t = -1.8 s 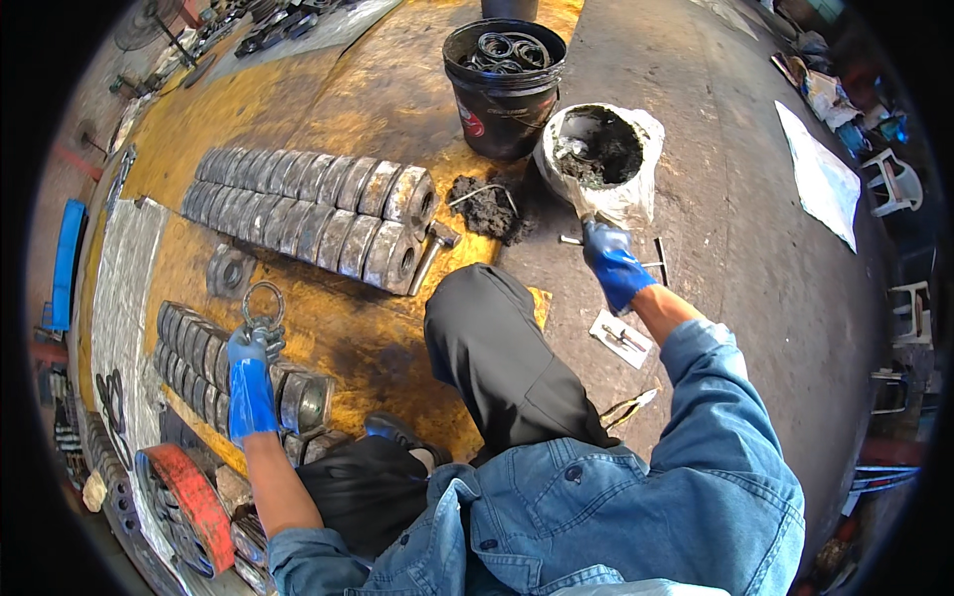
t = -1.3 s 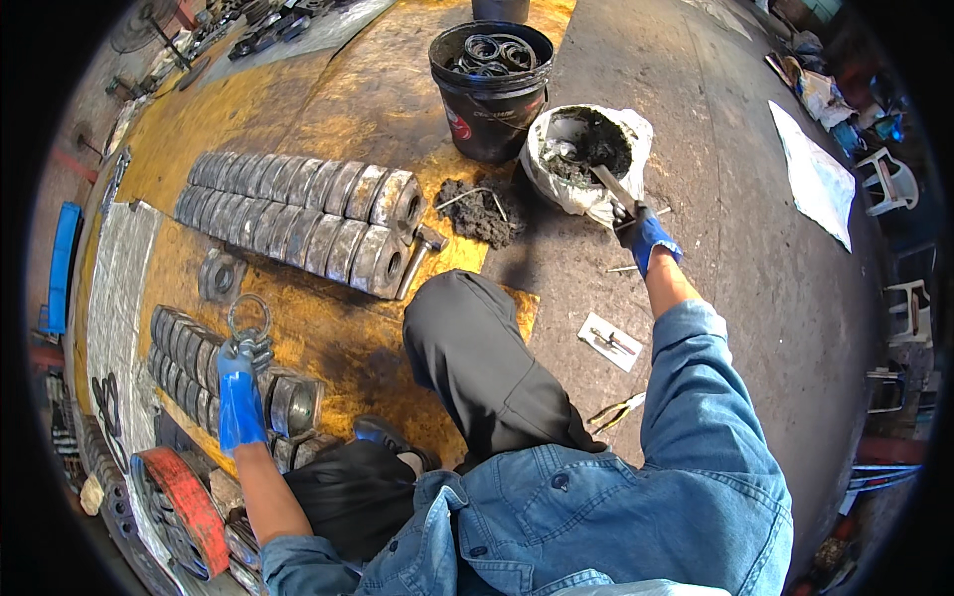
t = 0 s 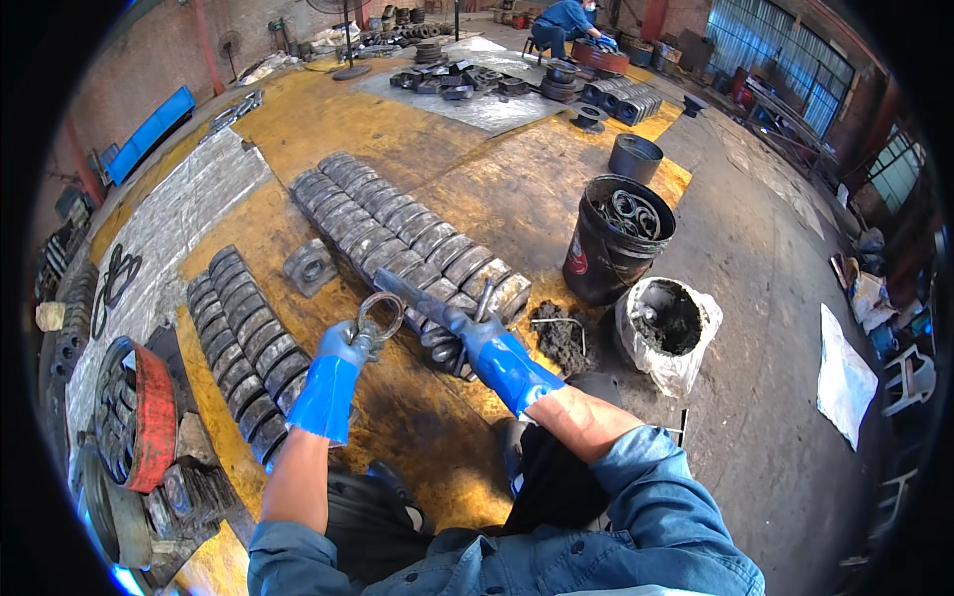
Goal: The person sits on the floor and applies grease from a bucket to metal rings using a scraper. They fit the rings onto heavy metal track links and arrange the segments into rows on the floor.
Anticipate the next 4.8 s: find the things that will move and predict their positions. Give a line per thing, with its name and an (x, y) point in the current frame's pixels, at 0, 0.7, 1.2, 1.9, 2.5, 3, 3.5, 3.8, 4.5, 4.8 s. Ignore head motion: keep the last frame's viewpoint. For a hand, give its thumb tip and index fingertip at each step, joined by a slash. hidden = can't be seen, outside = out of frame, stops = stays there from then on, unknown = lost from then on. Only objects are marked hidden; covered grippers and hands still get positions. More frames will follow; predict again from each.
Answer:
metal ring: (380, 316) (344, 288) (377, 274) (362, 319) (362, 319) (348, 323) (346, 310) (338, 300) (338, 289) (341, 299)
flat metal scraper with T-handle: (428, 305) (411, 312) (409, 301) (416, 335) (413, 341) (409, 322) (412, 310) (404, 313) (409, 317) (418, 322)
left hand: (371, 323)/(375, 330) (339, 306)/(341, 302) (379, 332)/(369, 314) (352, 313)/(347, 320) (355, 332)/(354, 335) (342, 331)/(339, 341) (342, 319)/(345, 325) (337, 312)/(344, 317) (339, 302)/(340, 295) (338, 312)/(342, 294)
right hand: (445, 309)/(432, 319) (448, 310)/(431, 326) (449, 311)/(434, 313) (432, 344)/(421, 328) (437, 358)/(420, 333) (452, 352)/(437, 322) (452, 328)/(447, 315) (439, 325)/(435, 328) (440, 318)/(426, 330) (465, 311)/(445, 331)

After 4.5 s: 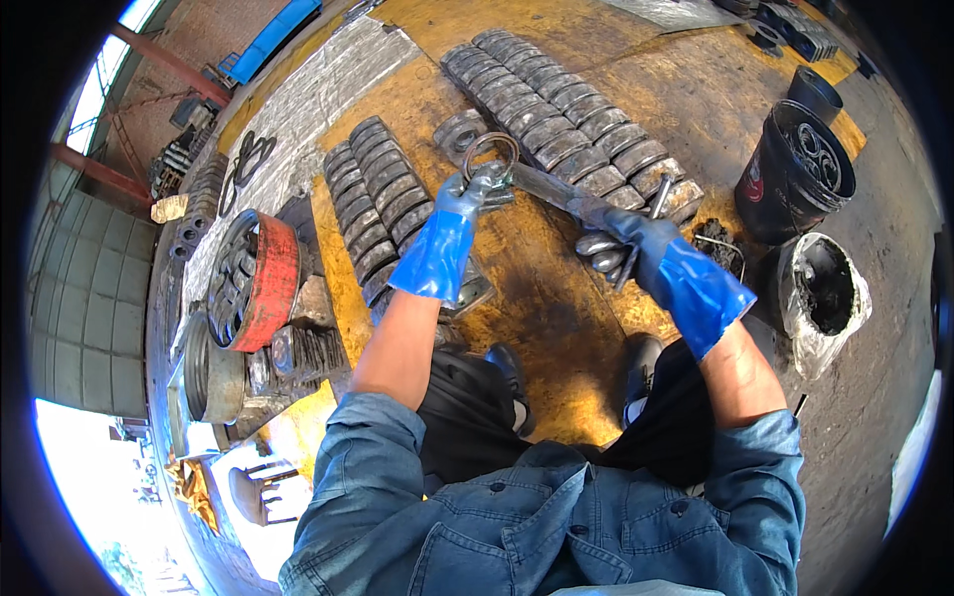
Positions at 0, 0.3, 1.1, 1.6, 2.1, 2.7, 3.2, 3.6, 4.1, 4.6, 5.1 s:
metal ring: (490, 159) (493, 169) (489, 159) (489, 159) (488, 158) (495, 152) (502, 158) (514, 163) (499, 166) (505, 171) (529, 184)
flat metal scraper with T-handle: (571, 200) (580, 208) (571, 214) (573, 215) (573, 214) (576, 203) (600, 174) (616, 155) (587, 164) (579, 193) (586, 189)
left hand: (490, 172)/(493, 166) (487, 183)/(495, 164) (485, 172)/(510, 166) (485, 171)/(510, 163) (484, 173)/(509, 163) (478, 162)/(518, 163) (491, 165)/(520, 169) (507, 174)/(522, 172) (497, 179)/(504, 174) (503, 187)/(506, 180) (533, 202)/(535, 193)
right hand: (608, 208)/(588, 218) (636, 206)/(610, 224) (635, 205)/(604, 225) (641, 203)/(613, 220) (643, 206)/(613, 226) (646, 200)/(614, 215) (673, 182)/(651, 189) (676, 184)/(654, 181) (662, 186)/(631, 183) (647, 193)/(612, 199) (641, 189)/(612, 200)

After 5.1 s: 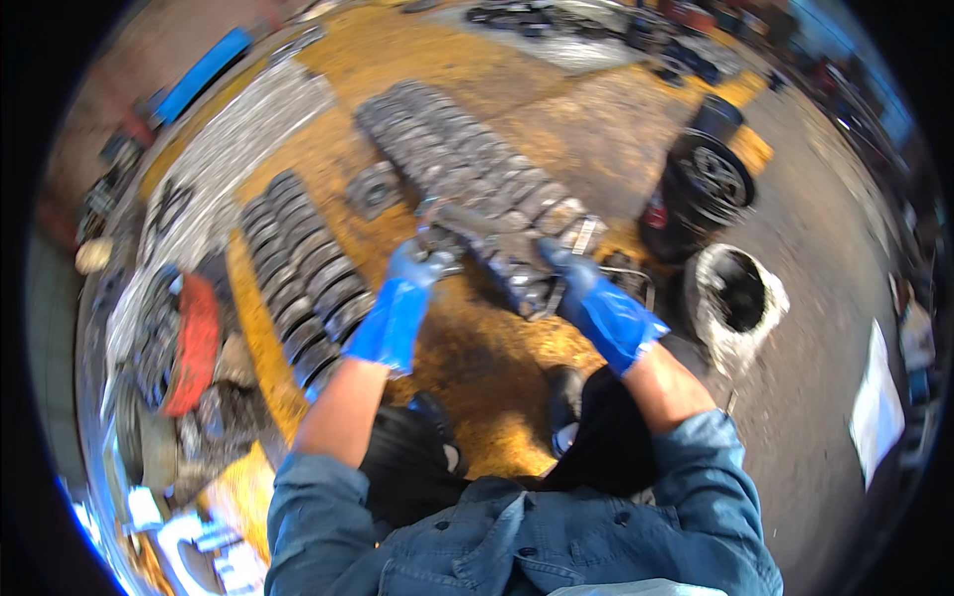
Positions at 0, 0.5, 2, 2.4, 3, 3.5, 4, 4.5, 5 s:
flat metal scraper with T-handle: (492, 237) (629, 178) (732, 352) (755, 384) (747, 424) (653, 329) (519, 219) (502, 223) (505, 218)
left hand: (443, 253)/(444, 244) (445, 260)/(438, 244) (421, 272)/(421, 264) (417, 275)/(419, 268) (385, 242)/(392, 237) (347, 254)/(347, 238) (301, 272)/(295, 267) (353, 234)/(337, 233) (379, 196)/(353, 173)
right hand: (543, 232)/(516, 245) (669, 192)/(649, 193) (733, 376)/(733, 376) (749, 392)/(750, 376) (758, 416)/(750, 413) (743, 215)/(727, 210) (531, 242)/(525, 224) (522, 248)/(514, 228) (516, 247)/(520, 228)

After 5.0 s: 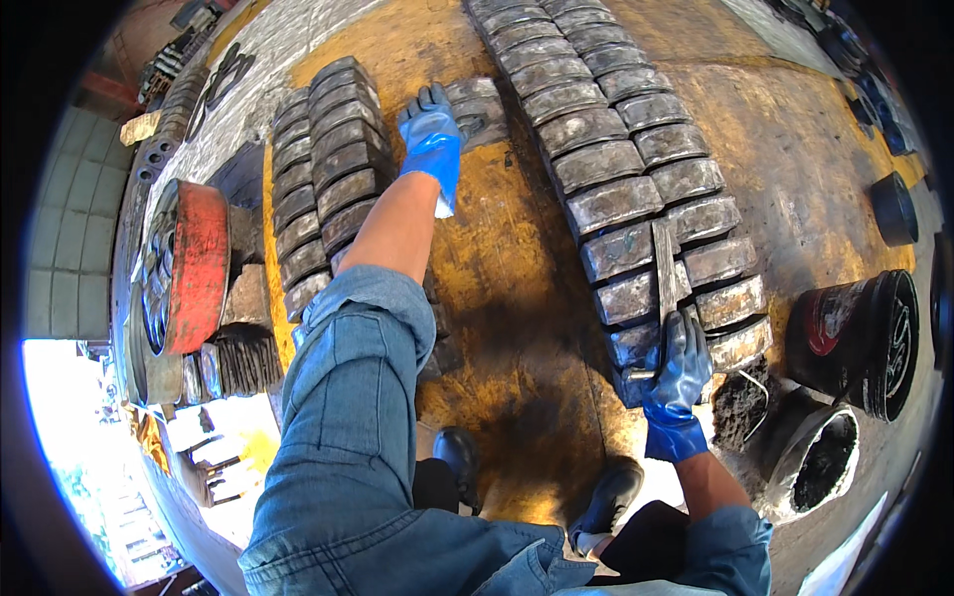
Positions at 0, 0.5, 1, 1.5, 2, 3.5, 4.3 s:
flat metal scraper with T-handle: (666, 283) (666, 276) (664, 281) (665, 286) (706, 307) (571, 430) (611, 430)
metal track link block: (468, 113) (476, 112) (486, 155) (537, 323) (553, 407) (513, 453) (513, 453)
left hand: (470, 130)/(434, 84) (452, 111)/(448, 78) (455, 144)/(455, 124) (519, 318)/(513, 283) (532, 394)/(538, 367) (397, 480)/(334, 370) (373, 492)/(324, 390)
right hand: (661, 343)/(680, 314) (658, 344)/(678, 309) (666, 343)/(677, 314) (667, 341)/(678, 311) (711, 347)/(712, 332) (625, 437)/(608, 444) (637, 470)/(640, 454)

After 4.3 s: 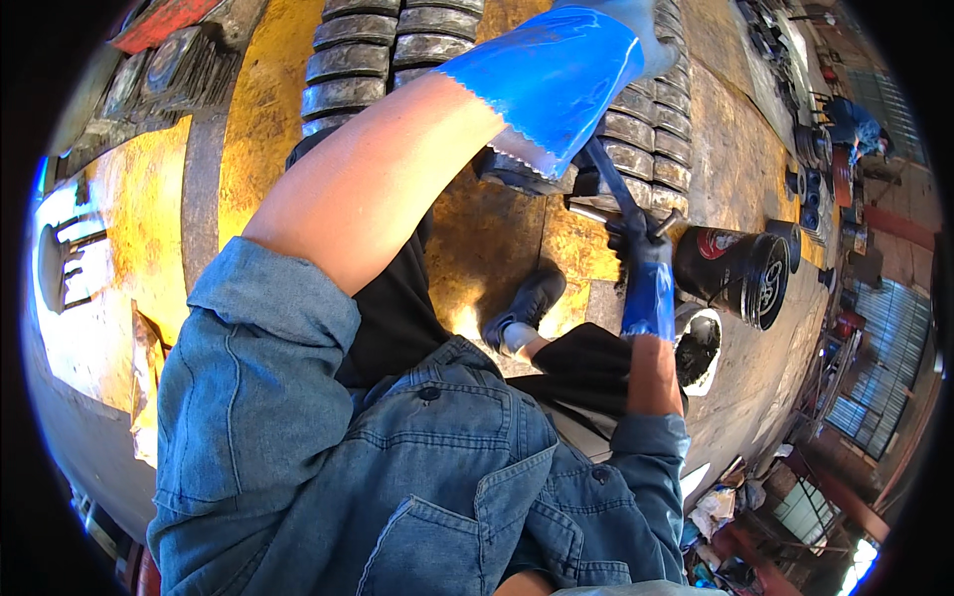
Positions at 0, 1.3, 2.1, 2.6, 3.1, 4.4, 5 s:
flat metal scraper with T-handle: (613, 182) (553, 225) (570, 212) (566, 224) (513, 201) (546, 207) (527, 231)
left hand: (663, 50)/(630, 3) (654, 48)/outside (652, 62)/(623, 13) (655, 72)/(630, 24) (651, 64)/(624, 17) (650, 64)/(620, 25) (647, 56)/(618, 15)
right hand: (632, 213)/(622, 214) (571, 250)/(564, 226) (593, 233)/(585, 222) (564, 232)/(562, 220) (539, 217)/(509, 189) (567, 229)/(559, 218) (545, 245)/(543, 239)

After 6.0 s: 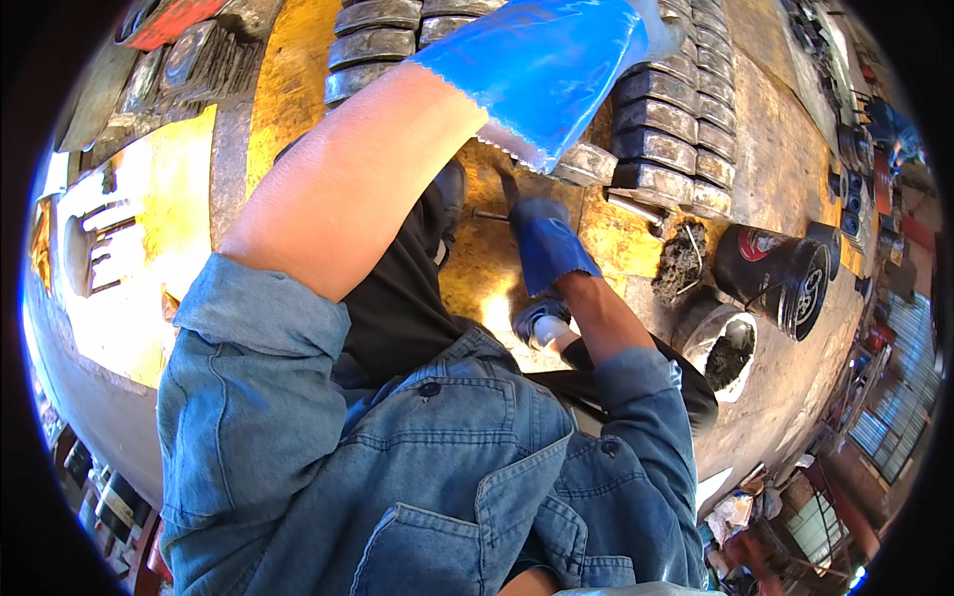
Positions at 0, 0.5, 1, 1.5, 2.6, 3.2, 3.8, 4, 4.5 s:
flat metal scraper with T-handle: (510, 189) (553, 239) (507, 170) (493, 170) (492, 178) (529, 240) (583, 229) (565, 245) (565, 222)
left hand: (667, 32)/outside (684, 46)/(655, 2) (677, 40)/outside (664, 32)/outside (667, 33)/outside (668, 40)/outside (682, 89)/(674, 32) (665, 108)/(666, 53) (620, 127)/(626, 77)
right hand: (521, 210)/(519, 206) (566, 252)/(567, 248) (506, 192)/(515, 192) (499, 203)/(501, 199) (510, 195)/(494, 166) (530, 250)/(527, 229) (589, 251)/(587, 249) (568, 255)/(565, 244) (569, 246)/(565, 232)

